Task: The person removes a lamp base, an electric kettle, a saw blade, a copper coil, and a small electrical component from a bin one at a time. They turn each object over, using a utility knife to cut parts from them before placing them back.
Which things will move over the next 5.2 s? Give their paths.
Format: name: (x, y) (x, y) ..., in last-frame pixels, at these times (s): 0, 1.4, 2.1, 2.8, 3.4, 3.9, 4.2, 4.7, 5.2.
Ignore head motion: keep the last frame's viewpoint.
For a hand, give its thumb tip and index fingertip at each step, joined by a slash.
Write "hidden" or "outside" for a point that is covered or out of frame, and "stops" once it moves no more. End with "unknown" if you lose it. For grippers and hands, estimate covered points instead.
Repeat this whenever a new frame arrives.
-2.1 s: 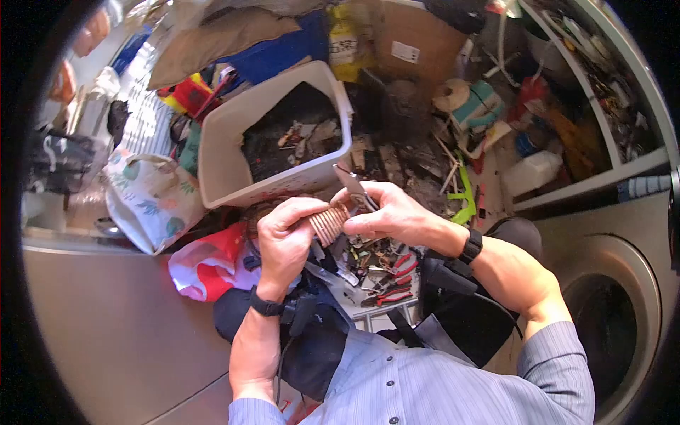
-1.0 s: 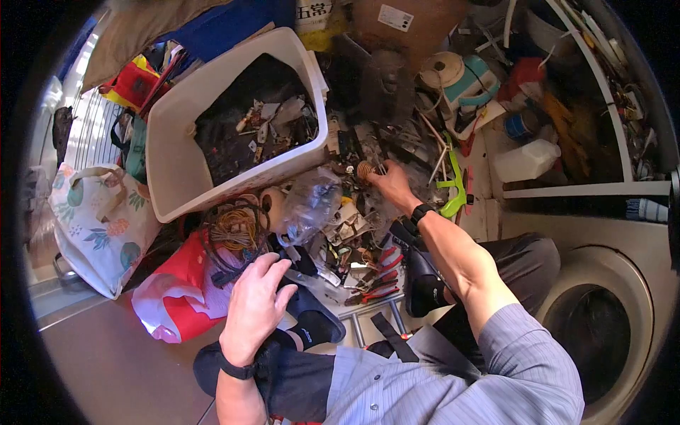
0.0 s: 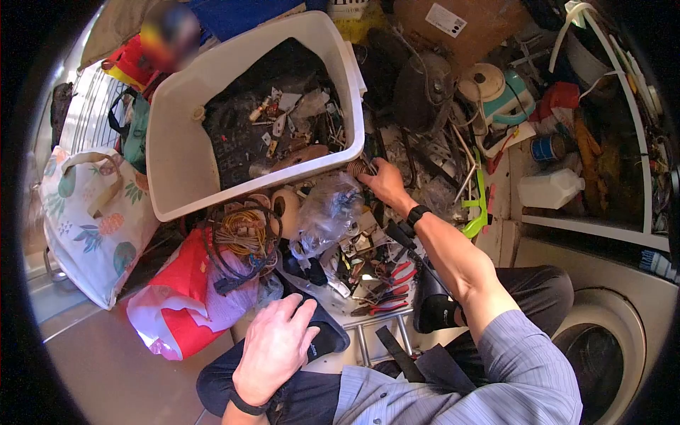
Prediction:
copper coil: (356, 168) (356, 168) (365, 165) (364, 171) (364, 171) (380, 175) (377, 240) (346, 366) (354, 374)
utility knife: (369, 165) (371, 161) (385, 163) (383, 164) (382, 165) (403, 173) (422, 241) (399, 349) (383, 354)
right hand: (361, 175)/(375, 160) (361, 169)/(375, 167) (373, 164)/(377, 174) (371, 172)/(383, 177) (369, 173)/(382, 179) (389, 177)/(398, 187) (403, 240)/(407, 250) (388, 370)/(384, 362) (378, 391)/(366, 365)

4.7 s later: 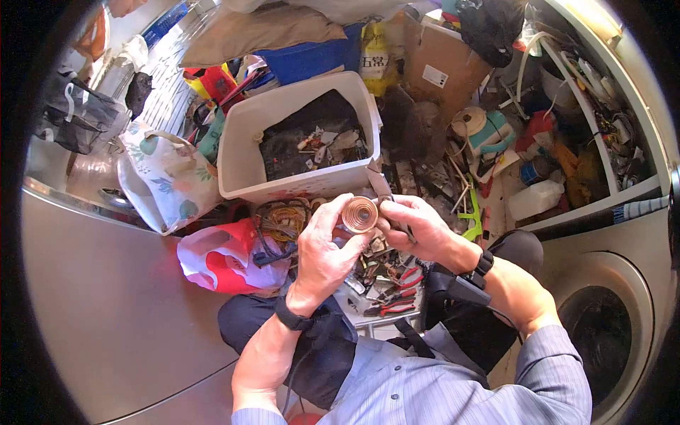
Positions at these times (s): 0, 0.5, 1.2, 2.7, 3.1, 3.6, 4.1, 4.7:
copper coil: (359, 215) (363, 221) (366, 223) (365, 242) (357, 259) (318, 263) (332, 226) (394, 197)
utility knife: (387, 199) (378, 198) (387, 198) (380, 221) (382, 232) (387, 263) (399, 249) (427, 225)
left hand: (367, 234)/(352, 197) (356, 226)/(357, 209) (359, 231)/(357, 210) (371, 251)/(361, 213) (366, 265)/(359, 245) (326, 259)/(322, 257) (339, 212)/(339, 216) (395, 183)/(397, 192)
right hand: (381, 211)/(381, 219) (376, 220)/(370, 222) (376, 224)/(369, 221) (371, 245)/(367, 236) (376, 245)/(378, 249) (393, 275)/(400, 271) (392, 263)/(395, 268) (416, 235)/(415, 241)

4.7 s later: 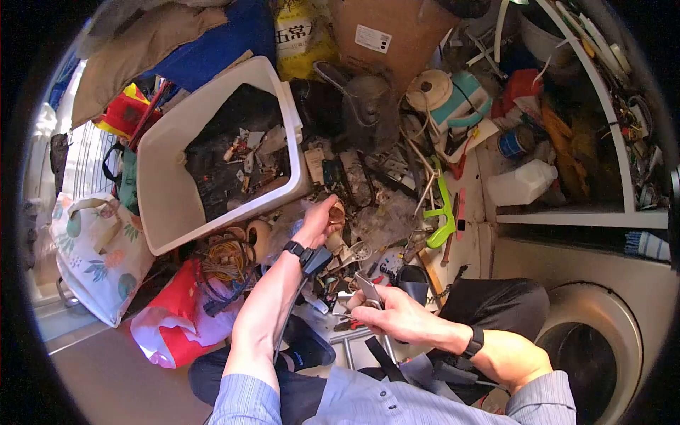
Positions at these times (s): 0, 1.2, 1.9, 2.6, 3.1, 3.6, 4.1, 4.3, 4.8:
utility knife: (369, 290) (378, 271) hidden hidden hidden hidden hidden hidden hidden
rusty circular saw blade: hidden hidden hidden (259, 193) (259, 193) (259, 193) (250, 189) (222, 175) (158, 209)
left hand: (334, 197)/(339, 206) (289, 317)/(289, 295) (230, 323)/(224, 305) (187, 273)/(185, 254) (224, 163)/(227, 159) (248, 190)/(242, 189) (240, 191)/(234, 196) (220, 168)/(217, 174) (153, 211)/(153, 206)
right hand: (353, 313)/(355, 312) (376, 280)/(378, 275) (363, 299)/(368, 293) (255, 194)/(260, 186) (260, 204)/(266, 196) (265, 202)/(263, 192) (268, 200)/(264, 191) (266, 202)/(263, 192) (235, 204)/(245, 186)

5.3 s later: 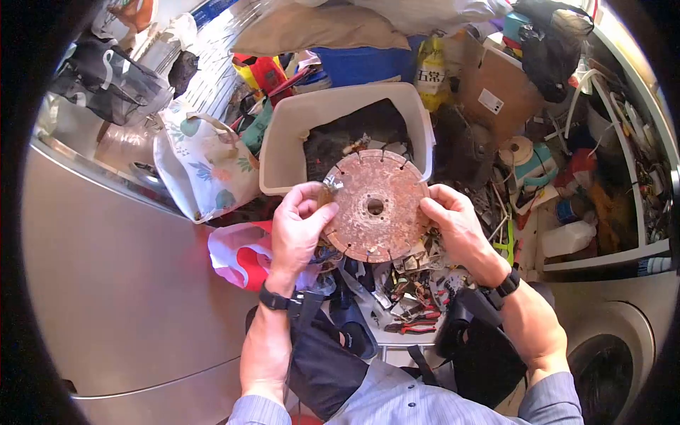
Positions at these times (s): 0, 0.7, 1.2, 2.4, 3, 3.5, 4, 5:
rusty circular saw blade: (375, 206) (373, 203) (374, 206) (389, 209) (391, 212) (395, 216) (402, 219) (416, 222)
small metal electrical component: (333, 185) (306, 192) (306, 193) (298, 198) (307, 206) (315, 208) (319, 238) hidden
left hand: (333, 205)/(328, 192) (301, 196)/(310, 178) (308, 204)/(300, 180) (304, 208)/(282, 182) (309, 212)/(297, 188) (310, 210)/(314, 195) (325, 210)/(330, 213) (363, 222)/(366, 237)
right hand: (422, 200)/(415, 203) (424, 196)/(415, 196) (426, 196)/(417, 197) (436, 196)/(429, 198) (437, 199)/(431, 203) (440, 201)/(432, 203) (444, 204)/(438, 209) (468, 221)/(459, 209)

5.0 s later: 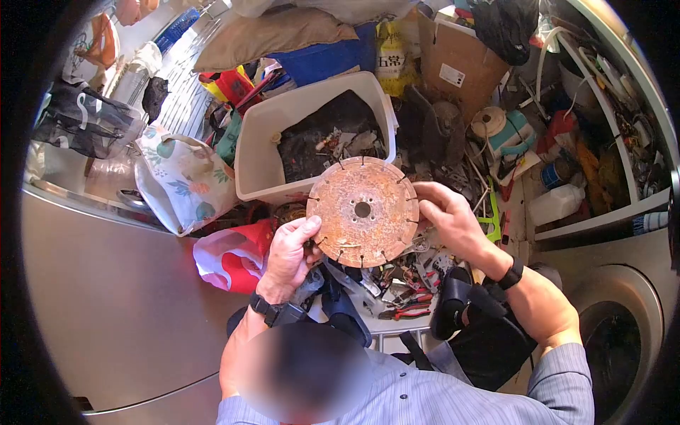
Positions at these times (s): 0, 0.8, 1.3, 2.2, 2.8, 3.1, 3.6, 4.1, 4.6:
rusty circular saw blade: (362, 210) (373, 212) (376, 212) (456, 201) (420, 182) stops
small metal electrical component: hidden hidden hidden (386, 215) (394, 219) (421, 218) (439, 199) hidden hidden
left hand: (315, 218)/(320, 231) (331, 217)/(330, 236) (334, 218)/(333, 237) (383, 204)/(391, 203) (400, 224)/(402, 214) (428, 222)/(426, 207) (427, 227)/(427, 208) (411, 238)/(413, 218) (294, 166)/(294, 162)
right hand: (421, 203)/(412, 191) (423, 210)/(419, 217) (424, 211)/(423, 219) (477, 203)/(474, 207) (432, 194)/(433, 198) (420, 200)/(406, 215) (441, 188)/(437, 195) (425, 169)/(428, 161) (362, 180)/(364, 165)

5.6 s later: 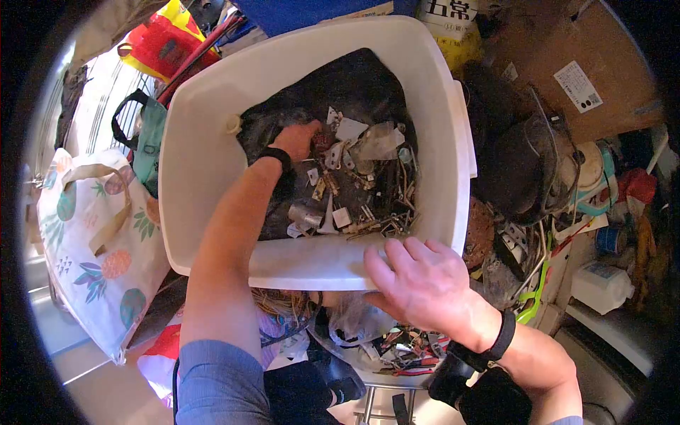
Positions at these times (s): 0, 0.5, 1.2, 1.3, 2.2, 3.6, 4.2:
brass lamp base: (314, 132) (217, 226) outside outside outside outside outside
left hand: (304, 142)/(319, 125) (232, 253)/(214, 161) unknown
right hand: (383, 287)/(379, 256) (376, 324)/(371, 283) outside outside outside outside outside

